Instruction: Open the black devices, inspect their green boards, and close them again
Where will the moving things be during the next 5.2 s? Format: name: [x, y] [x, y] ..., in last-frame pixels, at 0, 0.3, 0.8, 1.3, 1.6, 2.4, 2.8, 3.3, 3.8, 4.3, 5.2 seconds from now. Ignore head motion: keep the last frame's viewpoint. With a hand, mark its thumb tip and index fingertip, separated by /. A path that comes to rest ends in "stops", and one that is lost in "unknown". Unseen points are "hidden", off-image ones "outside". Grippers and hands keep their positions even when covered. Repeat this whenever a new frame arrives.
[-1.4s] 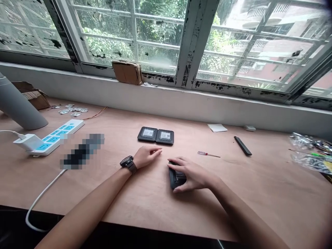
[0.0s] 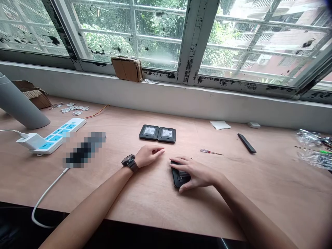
black square device with white label: [181, 176] [184, 172] [182, 170] [183, 168] [182, 169] [183, 167] [183, 169] [188, 170] stops
small red-handled screwdriver: [210, 152] [210, 152] [210, 152] [210, 152] [210, 152] [210, 152] [211, 153] [214, 139] [201, 156] [202, 157] [185, 152]
left hand: [164, 152]/[165, 149] [163, 151]/[165, 149] [163, 151]/[165, 149] [177, 188]/[183, 181] [174, 185]/[182, 180] [172, 182]/[181, 178] [169, 173]/[177, 168] [178, 183]/[180, 167] [175, 167]/[178, 159] [172, 167]/[175, 156] [169, 163]/[171, 157]
right hand: [182, 194]/[168, 165] [192, 194]/[182, 155] [189, 187]/[188, 155] [188, 185]/[187, 159] [187, 189]/[184, 163] [190, 178]/[185, 163] [205, 156]/[203, 151] [213, 140]/[211, 137] [206, 153]/[201, 148] [205, 149]/[206, 150] [190, 147]/[187, 146]

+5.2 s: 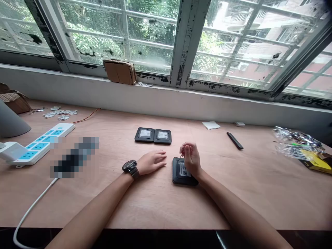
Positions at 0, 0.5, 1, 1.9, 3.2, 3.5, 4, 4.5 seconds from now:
black square device with white label: [184, 172] [184, 172] [184, 172] [130, 157] [127, 149] [137, 137] [140, 137] [151, 136]
black square device with white label: [163, 136] [163, 136] [163, 136] [163, 136] [163, 136] [163, 136] [176, 141] [182, 166]
black square device with white label: [145, 135] [145, 135] [145, 135] [145, 135] [145, 135] [145, 135] [158, 139] [168, 139]
small red-handled screwdriver: [183, 152] [183, 152] [200, 147] [201, 153] [200, 154] [204, 152] [209, 152] [209, 152]
left hand: [167, 165]/[169, 158] [166, 163]/[169, 159] [168, 161]/[172, 156] [147, 165]/[130, 156] [141, 157]/[137, 142] [148, 151]/[147, 130] [155, 150]/[154, 136] [166, 149]/[165, 135]
right hand: [187, 147]/[184, 147] [180, 149]/[185, 148] [201, 140]/[203, 141] [196, 154]/[198, 155] [198, 156]/[194, 157] [202, 155]/[200, 154] [178, 154]/[176, 141] [190, 182]/[183, 170]

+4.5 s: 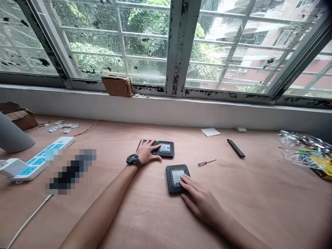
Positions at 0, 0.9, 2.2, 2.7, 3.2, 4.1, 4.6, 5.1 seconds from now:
small red-handled screwdriver: [206, 163] [205, 163] [202, 162] [192, 166] [190, 166] [174, 163] [198, 160] [205, 163]
left hand: [163, 160]/[161, 145] [162, 165]/[163, 163] [183, 187]/[181, 169] [175, 202]/[177, 164] [172, 203]/[174, 165] [163, 188]/[167, 173] [163, 187]/[167, 172] [173, 205]/[175, 168]
right hand: [185, 196]/[178, 183] [201, 164]/[198, 160] [208, 155]/[204, 153] [196, 163]/[194, 162] [195, 160]/[188, 158] [180, 156]/[173, 149] [195, 163]/[192, 160] [192, 168]/[188, 166]

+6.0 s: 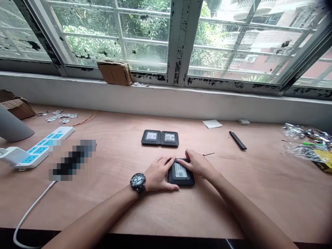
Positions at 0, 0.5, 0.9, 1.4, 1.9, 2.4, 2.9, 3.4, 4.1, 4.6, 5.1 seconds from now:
black square device with white label: [181, 172] [180, 171] [179, 173] [178, 172] [166, 159] [162, 156] [163, 159] [165, 168] [166, 168] [166, 167] [170, 171]
black device cover with metal plate: hidden hidden hidden [180, 169] [190, 158] [181, 180] [187, 175] [191, 173] [190, 173] [191, 172] [201, 171]
left hand: [179, 192]/[177, 156] [177, 190]/[176, 156] [177, 190]/[175, 153] [177, 190]/[172, 149] [168, 174]/[163, 144] [162, 164]/[157, 144] [160, 159]/[162, 148] [164, 167]/[167, 155] [153, 159]/[161, 154] [155, 160]/[162, 154] [157, 161]/[163, 156]
right hand: [179, 160]/[187, 160] [176, 160]/[185, 160] [175, 161]/[186, 161] [177, 159]/[187, 161] [191, 151]/[195, 154] [189, 187]/[186, 186] [205, 176]/[197, 177] [205, 172]/[199, 173] [204, 173]/[200, 164] [201, 192]/[197, 160] [208, 177]/[208, 156]

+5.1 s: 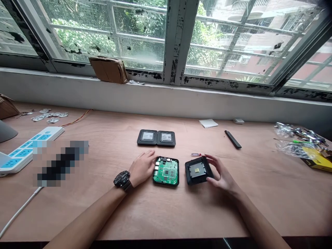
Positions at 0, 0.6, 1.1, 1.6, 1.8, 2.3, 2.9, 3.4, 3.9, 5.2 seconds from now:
black square device with white label: [166, 171] [166, 171] [166, 175] [167, 174] [167, 174] [168, 174] [172, 173] [174, 173] [174, 172] [181, 173]
black device cover with metal plate: [199, 171] [205, 167] [172, 173] [170, 173] [170, 173] [169, 174] hidden hidden hidden hidden
left hand: [153, 162]/[159, 157] [154, 158]/[157, 154] [152, 155]/[154, 153] [152, 155]/[154, 154] [153, 155]/[155, 154] [153, 155]/[155, 154] [153, 156]/[154, 154] [171, 192]/[177, 189] [169, 188]/[177, 187] [169, 184]/[174, 165]
right hand: [206, 177]/[205, 155] [217, 161]/[199, 142] [166, 189]/[161, 160] [163, 191]/[160, 162] [163, 191]/[160, 162] [162, 190]/[160, 163] [175, 194]/[171, 156] [180, 191]/[178, 162] [179, 190]/[175, 162] [210, 153]/[204, 149]

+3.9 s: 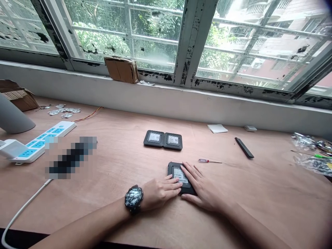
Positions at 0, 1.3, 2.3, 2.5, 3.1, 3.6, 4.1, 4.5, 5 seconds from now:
black square device with white label: [181, 178] [189, 179] [190, 180] [190, 180] [190, 180] [190, 180] [192, 182] [182, 178] [180, 175]
small red-handled screwdriver: [209, 161] [211, 164] [201, 163] [201, 162] [185, 161] [191, 162] [212, 152] [199, 158] hidden
left hand: [174, 194]/[183, 193] [175, 189]/[181, 169] [167, 170]/[170, 166] [167, 170]/[171, 167] [168, 172]/[171, 170] [169, 173]/[172, 171] [175, 185]/[190, 177] [177, 195]/[183, 190] [175, 196]/[183, 173]
right hand: [184, 197]/[182, 167] [221, 160]/[215, 156] [201, 161]/[202, 159] [205, 158]/[197, 159] [188, 158]/[183, 156] [190, 158]/[198, 161] [208, 152]/[208, 151] [193, 159]/[193, 156] [193, 159]/[193, 161]

